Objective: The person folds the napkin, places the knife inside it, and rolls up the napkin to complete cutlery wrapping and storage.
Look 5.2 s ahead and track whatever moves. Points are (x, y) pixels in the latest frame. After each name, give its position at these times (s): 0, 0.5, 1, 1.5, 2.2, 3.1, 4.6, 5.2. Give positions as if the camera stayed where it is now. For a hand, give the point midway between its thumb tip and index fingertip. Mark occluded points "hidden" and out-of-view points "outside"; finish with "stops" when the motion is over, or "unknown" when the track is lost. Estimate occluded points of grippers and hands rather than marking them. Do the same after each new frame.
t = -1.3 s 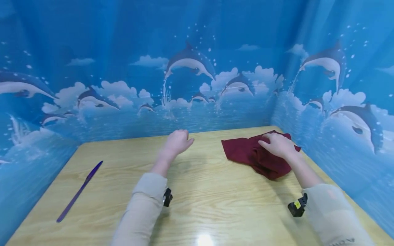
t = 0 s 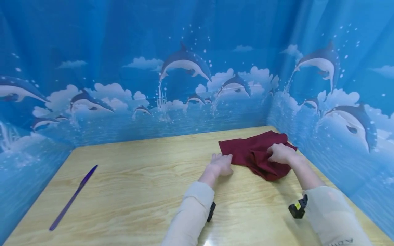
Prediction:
dark red cloth napkin: (257, 154) (254, 156) (260, 150) (255, 140) (233, 131) (198, 144) (191, 166) (190, 166)
left hand: (232, 162) (231, 162) (221, 152) (209, 138) (171, 119) (133, 108) (175, 125) (171, 133)
right hand: (267, 157) (266, 153) (272, 133) (274, 122) (270, 104) (236, 122) (181, 129) (175, 140)

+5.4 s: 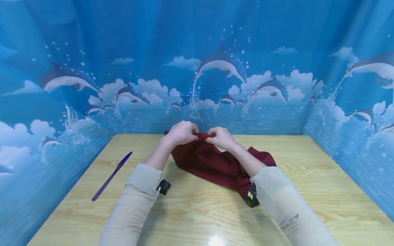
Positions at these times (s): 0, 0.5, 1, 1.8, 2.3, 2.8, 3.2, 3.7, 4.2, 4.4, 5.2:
dark red cloth napkin: (218, 165) (216, 166) (215, 164) (213, 159) (210, 155) (209, 146) (214, 136) (214, 148) (215, 158) (216, 161) (212, 170)
left hand: (198, 137) (177, 135) (166, 131) (147, 124) (142, 123) (129, 112) (125, 88) (156, 104) (168, 123) (168, 127) (169, 151)
right hand: (206, 141) (209, 146) (218, 149) (230, 139) (257, 126) (283, 109) (312, 93) (295, 104) (278, 123) (275, 124) (251, 151)

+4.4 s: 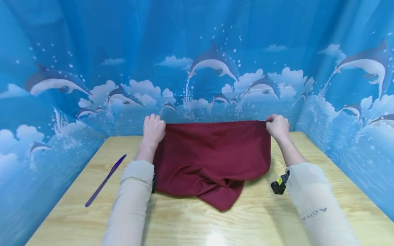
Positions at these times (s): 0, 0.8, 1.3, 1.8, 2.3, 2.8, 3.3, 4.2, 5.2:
dark red cloth napkin: (211, 160) (207, 169) (208, 168) (209, 168) (210, 165) (208, 161) (205, 160) (205, 159) (204, 155)
left hand: (162, 128) (164, 152) (190, 188) (192, 191) (189, 185) (185, 178) (181, 174) (184, 167) (193, 156)
right hand: (268, 121) (245, 148) (237, 183) (242, 174) (245, 162) (240, 161) (236, 158) (220, 181) (207, 158)

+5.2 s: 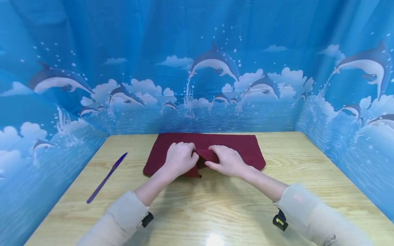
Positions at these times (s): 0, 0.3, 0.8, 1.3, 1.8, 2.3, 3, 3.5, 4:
dark red cloth napkin: (204, 153) (204, 153) (202, 151) (208, 152) (212, 160) (207, 163) (207, 159) (207, 156) (208, 154)
left hand: (193, 154) (191, 154) (173, 155) (166, 154) (175, 169) (179, 177) (183, 174) (171, 172) (146, 166)
right hand: (207, 157) (210, 157) (235, 150) (257, 140) (259, 167) (242, 177) (245, 168) (261, 159) (271, 146)

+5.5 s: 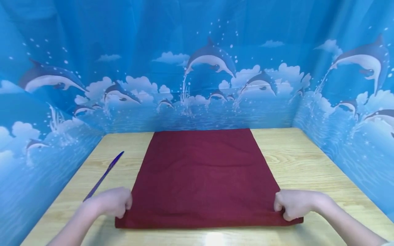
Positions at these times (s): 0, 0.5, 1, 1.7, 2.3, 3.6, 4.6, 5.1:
dark red cloth napkin: (206, 178) (207, 180) (207, 181) (203, 185) (204, 183) (188, 179) (185, 176) (180, 176)
right hand: (291, 212) (296, 222) (304, 225) (283, 205) (264, 183) (211, 147) (191, 140) (184, 143)

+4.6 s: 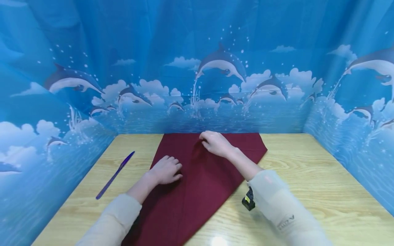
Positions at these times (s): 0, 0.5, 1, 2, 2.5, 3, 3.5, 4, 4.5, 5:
dark red cloth napkin: (193, 178) (189, 177) (188, 176) (186, 176) (186, 175) (185, 174) (183, 171) (183, 166) (187, 161) (189, 162)
left hand: (179, 174) (180, 149) (190, 147) (184, 144) (187, 141) (178, 144) (169, 137) (169, 131) (169, 126) (170, 137)
right hand: (200, 142) (193, 145) (192, 145) (201, 157) (220, 181) (220, 182) (218, 182) (213, 180) (210, 178) (208, 179)

